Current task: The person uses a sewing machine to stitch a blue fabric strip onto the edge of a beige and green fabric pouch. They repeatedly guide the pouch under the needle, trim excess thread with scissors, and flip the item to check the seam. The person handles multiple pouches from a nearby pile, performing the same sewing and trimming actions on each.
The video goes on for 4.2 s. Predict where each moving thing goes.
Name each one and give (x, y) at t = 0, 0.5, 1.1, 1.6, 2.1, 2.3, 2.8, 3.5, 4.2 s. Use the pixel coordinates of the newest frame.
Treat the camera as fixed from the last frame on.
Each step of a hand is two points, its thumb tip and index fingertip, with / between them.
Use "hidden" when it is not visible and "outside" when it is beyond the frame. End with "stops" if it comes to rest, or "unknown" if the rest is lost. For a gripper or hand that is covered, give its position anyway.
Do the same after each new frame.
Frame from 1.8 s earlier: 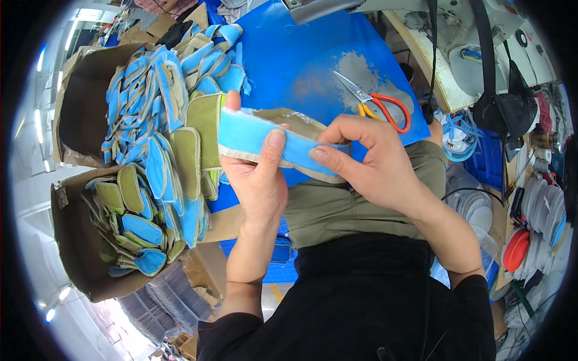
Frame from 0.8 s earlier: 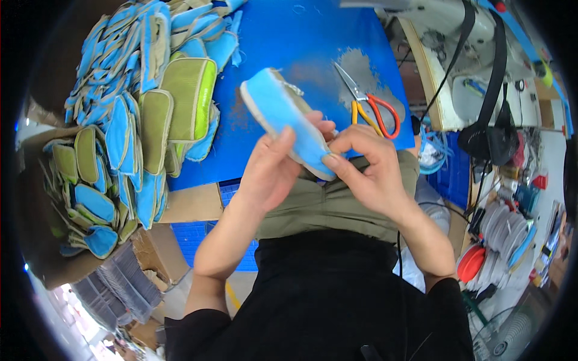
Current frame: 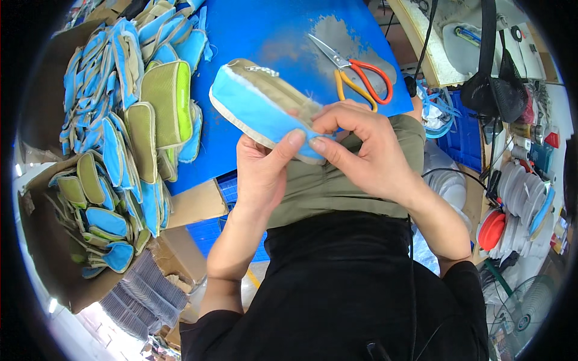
blue and beige zippered fabric loop: (269, 110) (274, 110) (286, 110) (237, 106) (239, 100) (257, 106) (257, 104) (256, 102) (217, 99)
left hand: (296, 137)/(289, 112) (270, 109)/(276, 92) (221, 72)/(237, 66) (159, 85)/(173, 64) (155, 88)/(165, 68) (208, 104)/(256, 83) (252, 108)/(251, 87) (253, 98)/(224, 69) (226, 92)/(211, 80)
right hand: (318, 146)/(316, 134) (317, 137)/(322, 131) (343, 167)/(347, 156) (349, 173)/(344, 164) (355, 145)/(355, 138) (312, 132)/(314, 123) (289, 131)/(298, 121) (288, 119)/(292, 115) (262, 113)/(266, 107)

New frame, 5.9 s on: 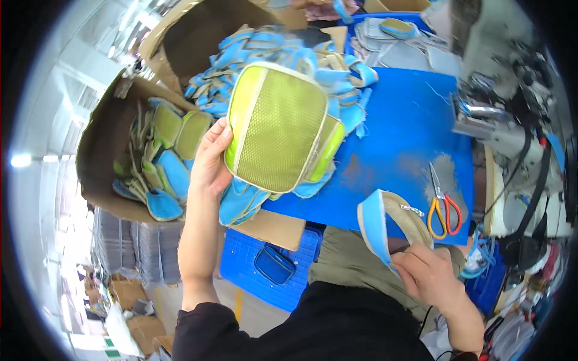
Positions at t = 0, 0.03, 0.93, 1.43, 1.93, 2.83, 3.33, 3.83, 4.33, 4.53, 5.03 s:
blue and beige zippered fabric loop: (394, 227) (394, 229) (393, 267) (388, 283) (391, 282) (386, 283) (386, 281) (384, 241) (395, 236) stops
green mesh pouch panel: (275, 127) (281, 128) (376, 195) (380, 199) (382, 183) (390, 184) (390, 184) (397, 202) (401, 192) (400, 196) (404, 208)
left hand: (229, 126)/(237, 116) (234, 129)/(242, 118) (341, 194)/(342, 173) (394, 179)/(405, 158) (367, 149)/(372, 152) (356, 141)/(376, 153) (375, 147)/(382, 158) (389, 184)/(389, 185) (403, 205)/(405, 215) (405, 215)/(403, 223) (398, 213)/(399, 207)
right hand: (399, 267)/(399, 261) (399, 269)/(398, 263) (380, 307)/(379, 303) (381, 321)/(379, 313) (375, 318)/(377, 312) (378, 316)/(379, 309) (375, 313)/(373, 305) (403, 244)/(406, 241) (410, 223)/(414, 221) (412, 229)/(416, 228) (412, 234)/(418, 231)

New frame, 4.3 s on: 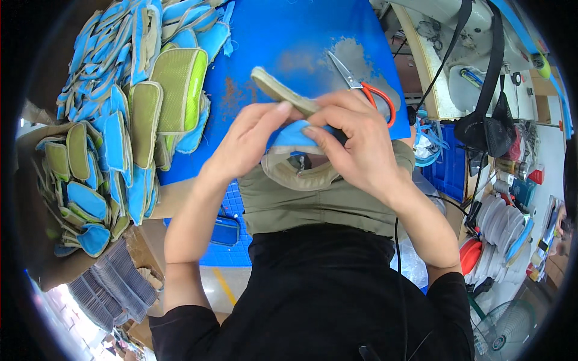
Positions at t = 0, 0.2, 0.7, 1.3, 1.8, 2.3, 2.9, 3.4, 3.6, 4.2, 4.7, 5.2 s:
blue and beige zippered fabric loop: (300, 155) (301, 159) (295, 157) (301, 159) (303, 156) (299, 105) (289, 13) (279, 12) (275, 8) outside outside outside
green mesh pouch panel: (291, 97) (291, 101) (298, 114) (300, 130) (301, 121) (305, 63) (360, 82) (318, 59) (309, 55) (337, 20) hidden hidden
left hand: (293, 112)/(305, 123) (301, 123)/(306, 134) (282, 125)/(277, 117) (272, 137)/(267, 136) (272, 128)/(259, 131) (275, 48)/(242, 31) outside outside outside outside outside outside
right hand: (314, 131)/(319, 127) (320, 139)/(325, 134) (319, 146)/(328, 139) (328, 145)/(346, 145) (334, 139)/(361, 144) (336, 97)/(333, 96) outside/(329, 5) outside outside (352, 4)/outside (352, 31)/(351, 16) (342, 3)/outside

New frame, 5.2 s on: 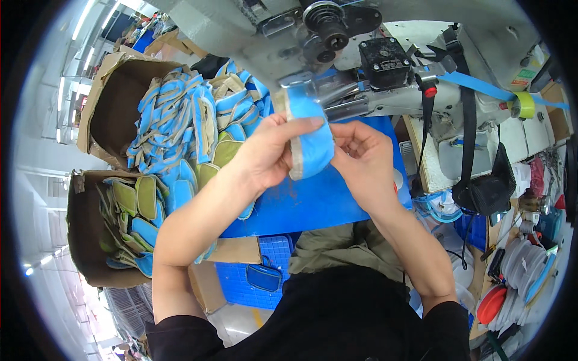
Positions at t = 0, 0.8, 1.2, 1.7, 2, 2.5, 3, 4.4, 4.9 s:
blue and beige zippered fabric loop: (307, 134) (306, 167) (301, 170) (303, 148) (307, 141) (304, 133) (288, 139) (303, 144) (316, 147)
green mesh pouch panel: hidden (328, 150) (327, 147) (321, 151) (319, 144) (315, 131) (311, 119) hidden hidden
left hand: (317, 120)/(321, 124) (293, 161)/(280, 137) (305, 146)/(296, 136) (316, 152)/(305, 142) (323, 156)/(316, 149) (315, 135)/(311, 129) (300, 119)/(286, 110) (310, 138)/(309, 129) (318, 140)/(323, 125)
right hand: (321, 143)/(322, 132) (315, 211)/(318, 220) (302, 216)/(319, 228) (313, 144)/(321, 136) (321, 147)/(325, 141) (318, 130)/(321, 118) (305, 133)/(319, 127) (314, 137)/(319, 126) (326, 141)/(325, 128)

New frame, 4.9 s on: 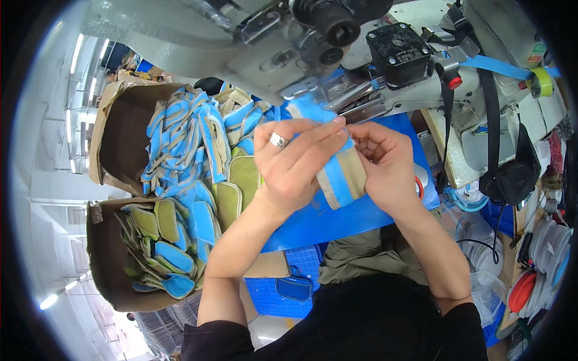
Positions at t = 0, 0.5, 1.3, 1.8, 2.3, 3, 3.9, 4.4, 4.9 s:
blue and beige zippered fabric loop: (332, 158) (324, 164) (307, 171) (331, 172) (297, 150) (317, 145) (317, 138) (311, 134) (319, 143)
green mesh pouch panel: hidden (342, 143) (337, 150) (352, 155) (326, 130) hidden hidden hidden hidden
left hand: (333, 151)/(337, 135) (324, 151)/(325, 131) (320, 144)/(321, 129) (331, 164)/(341, 129) (303, 124)/(300, 114) (287, 137)/(310, 133) (329, 123)/(324, 114) (332, 134)/(322, 116) (336, 123)/(317, 98)
right hand: (342, 149)/(339, 136) (337, 155)/(335, 141) (338, 163)/(334, 141) (342, 157)/(338, 140) (328, 149)/(331, 131) (333, 152)/(331, 130) (337, 135)/(337, 122) (334, 145)/(336, 126) (336, 143)/(335, 125)

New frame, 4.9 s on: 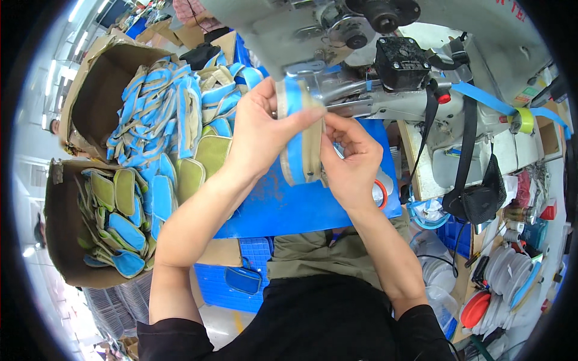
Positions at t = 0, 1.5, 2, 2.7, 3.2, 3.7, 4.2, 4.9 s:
blue and beige zippered fabric loop: (301, 131) (308, 148) (292, 143) (304, 148) (305, 145) (303, 138) (299, 127) (297, 117)
green mesh pouch panel: hidden (343, 178) (325, 155) (335, 164) (337, 165) (332, 149) (326, 133) hidden
left hand: (323, 114)/(309, 88) (329, 112)/(312, 87) (285, 130)/(295, 130) (322, 148)/(322, 145) (326, 147)/(325, 145) (319, 128)/(318, 128) (311, 115)/(315, 115) (317, 110)/(315, 104)
right hand: (317, 135)/(320, 117) (329, 141)/(322, 121) (323, 152)/(316, 131) (329, 179)/(327, 166) (332, 181)/(329, 166) (326, 167)/(323, 152) (320, 147)/(318, 135) (319, 129)/(320, 114)

